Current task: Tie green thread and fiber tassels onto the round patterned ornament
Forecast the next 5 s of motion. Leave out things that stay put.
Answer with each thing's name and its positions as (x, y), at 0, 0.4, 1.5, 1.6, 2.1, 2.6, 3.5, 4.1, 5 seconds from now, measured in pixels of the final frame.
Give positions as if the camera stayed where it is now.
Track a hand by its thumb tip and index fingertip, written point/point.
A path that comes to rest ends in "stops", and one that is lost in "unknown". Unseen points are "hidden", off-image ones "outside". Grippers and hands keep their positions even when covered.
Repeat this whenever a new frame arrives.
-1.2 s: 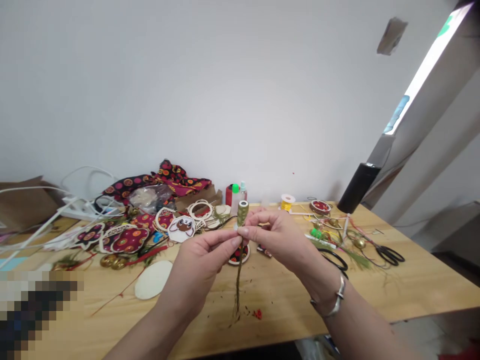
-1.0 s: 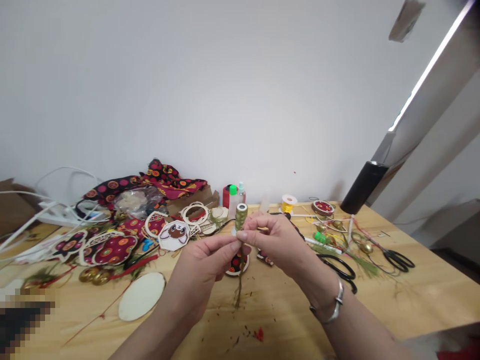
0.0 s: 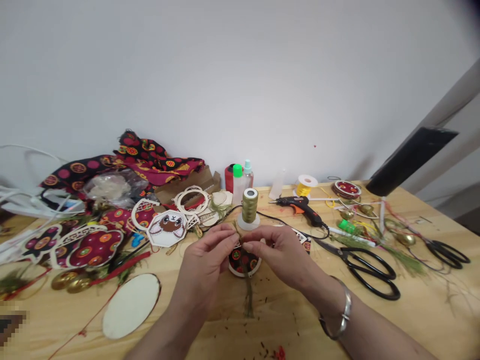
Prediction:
left hand: (241, 235)/(239, 233) (245, 238)/(243, 237) stops
right hand: (245, 244)/(237, 245) (246, 246)/(241, 250) (247, 245)/(241, 252) (248, 245)/(241, 251) (249, 244)/(241, 250) (248, 245)/(240, 250) (250, 242)/(244, 252) (251, 241)/(246, 250) (249, 247)/(247, 256)

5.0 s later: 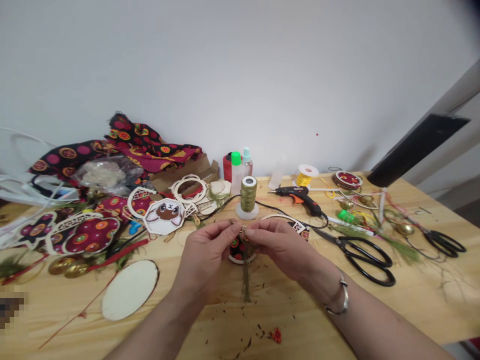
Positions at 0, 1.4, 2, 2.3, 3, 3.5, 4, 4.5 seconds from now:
green thread bundle: (245, 263) (254, 237) (214, 228) (210, 228) (226, 271) (219, 231) (241, 261) (246, 261)
left hand: (244, 224)/(243, 226) (221, 212)/(222, 217) (208, 206)/(208, 211) (204, 204)/(203, 211) (236, 224)/(233, 245) (224, 212)/(221, 218) (251, 230)/(248, 245) (250, 238)/(254, 249)
right hand: (246, 233)/(244, 243) (261, 236)/(265, 240) (283, 230)/(284, 238) (329, 240)/(332, 251) (249, 251)/(240, 212) unknown

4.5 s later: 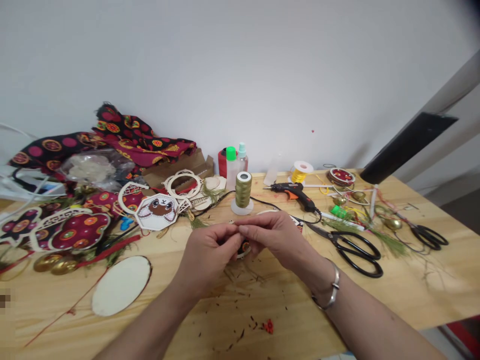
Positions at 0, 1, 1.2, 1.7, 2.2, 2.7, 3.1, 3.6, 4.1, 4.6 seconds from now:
green thread bundle: (239, 255) (241, 246) (242, 241) (247, 234) (246, 233) (246, 234) (245, 232) (248, 231) (247, 229) (251, 227)
left hand: (244, 233)/(248, 244) (245, 229)/(245, 245) (241, 228)/(248, 242) (245, 229)/(250, 237) (243, 227)/(247, 234) (242, 227)/(248, 239) (241, 224)/(244, 237) (244, 226)/(246, 239) (240, 223)/(242, 239) (245, 225)/(244, 237)
right hand: (239, 229)/(232, 227) (242, 223)/(245, 231) (245, 220)/(250, 231) (250, 215)/(257, 226) (250, 215)/(258, 227) (250, 215)/(260, 229) (249, 215)/(258, 228) (252, 212)/(257, 223) (253, 209)/(256, 222) (259, 205)/(259, 218)

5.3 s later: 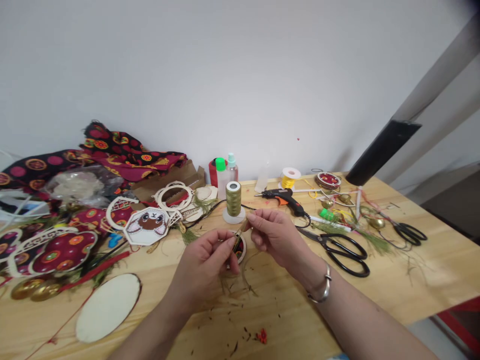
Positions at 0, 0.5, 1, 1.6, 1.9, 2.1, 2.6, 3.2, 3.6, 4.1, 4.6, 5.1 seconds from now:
green thread bundle: (241, 237) (242, 236) (241, 236) (241, 236) (242, 235) (245, 234) (251, 246) (267, 252) (248, 235) (242, 232) (240, 236) (237, 235)
left hand: (237, 238)/(238, 244) (240, 240)/(239, 247) (239, 239)/(238, 247) (238, 240)/(237, 249) (239, 243)/(237, 250) (239, 245)/(237, 252) (228, 268)/(231, 271) (159, 298)/(157, 297) (235, 233)/(241, 214) (235, 239)/(241, 227) (240, 240)/(244, 239) (236, 238)/(238, 243)
right hand: (248, 214)/(250, 228) (250, 214)/(251, 228) (249, 214)/(253, 228) (250, 213)/(254, 227) (253, 213)/(256, 224) (258, 209)/(262, 220) (272, 201)/(277, 210) (263, 212)/(267, 221) (246, 226)/(253, 234) (242, 229)/(247, 233) (236, 231)/(244, 239) (243, 220)/(237, 239)

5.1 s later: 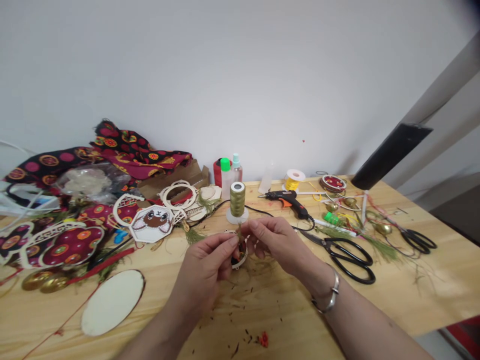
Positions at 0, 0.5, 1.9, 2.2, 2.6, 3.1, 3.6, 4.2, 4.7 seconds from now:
green thread bundle: (241, 236) (239, 237) (237, 236) (231, 243) (222, 261) (216, 268) (239, 247) (239, 249) (241, 245)
left hand: (240, 238)/(241, 244) (237, 236)/(237, 242) (233, 233)/(231, 233) (228, 228)/(229, 234) (224, 228)/(221, 233) (226, 228)/(223, 231) (240, 240)/(243, 244) (245, 247)/(248, 250) (241, 240)/(245, 247)
right hand: (248, 221)/(241, 240) (242, 245)/(234, 238) (241, 243)/(245, 253) (237, 257)/(237, 268) (233, 285)/(238, 300) (251, 267)/(258, 285) (243, 229)/(231, 238) (238, 244)/(235, 244) (240, 236)/(239, 239)

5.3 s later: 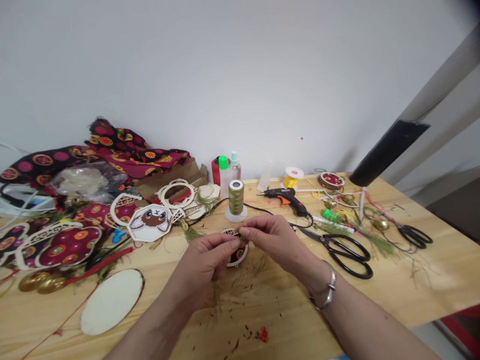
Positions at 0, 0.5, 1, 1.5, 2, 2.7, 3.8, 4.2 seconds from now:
left hand: (240, 238)/(242, 245) (240, 240)/(242, 248) (241, 239)/(243, 246) (239, 239)/(242, 242) (248, 249)/(251, 255) (239, 248)/(238, 253) (243, 251)/(253, 245) (243, 252)/(252, 245)
right hand: (239, 231)/(236, 238) (238, 239)/(236, 241) (242, 235)/(245, 241) (245, 229)/(249, 236) (245, 229)/(249, 234) (245, 229)/(249, 232) (250, 222)/(250, 227) (248, 219)/(250, 231)

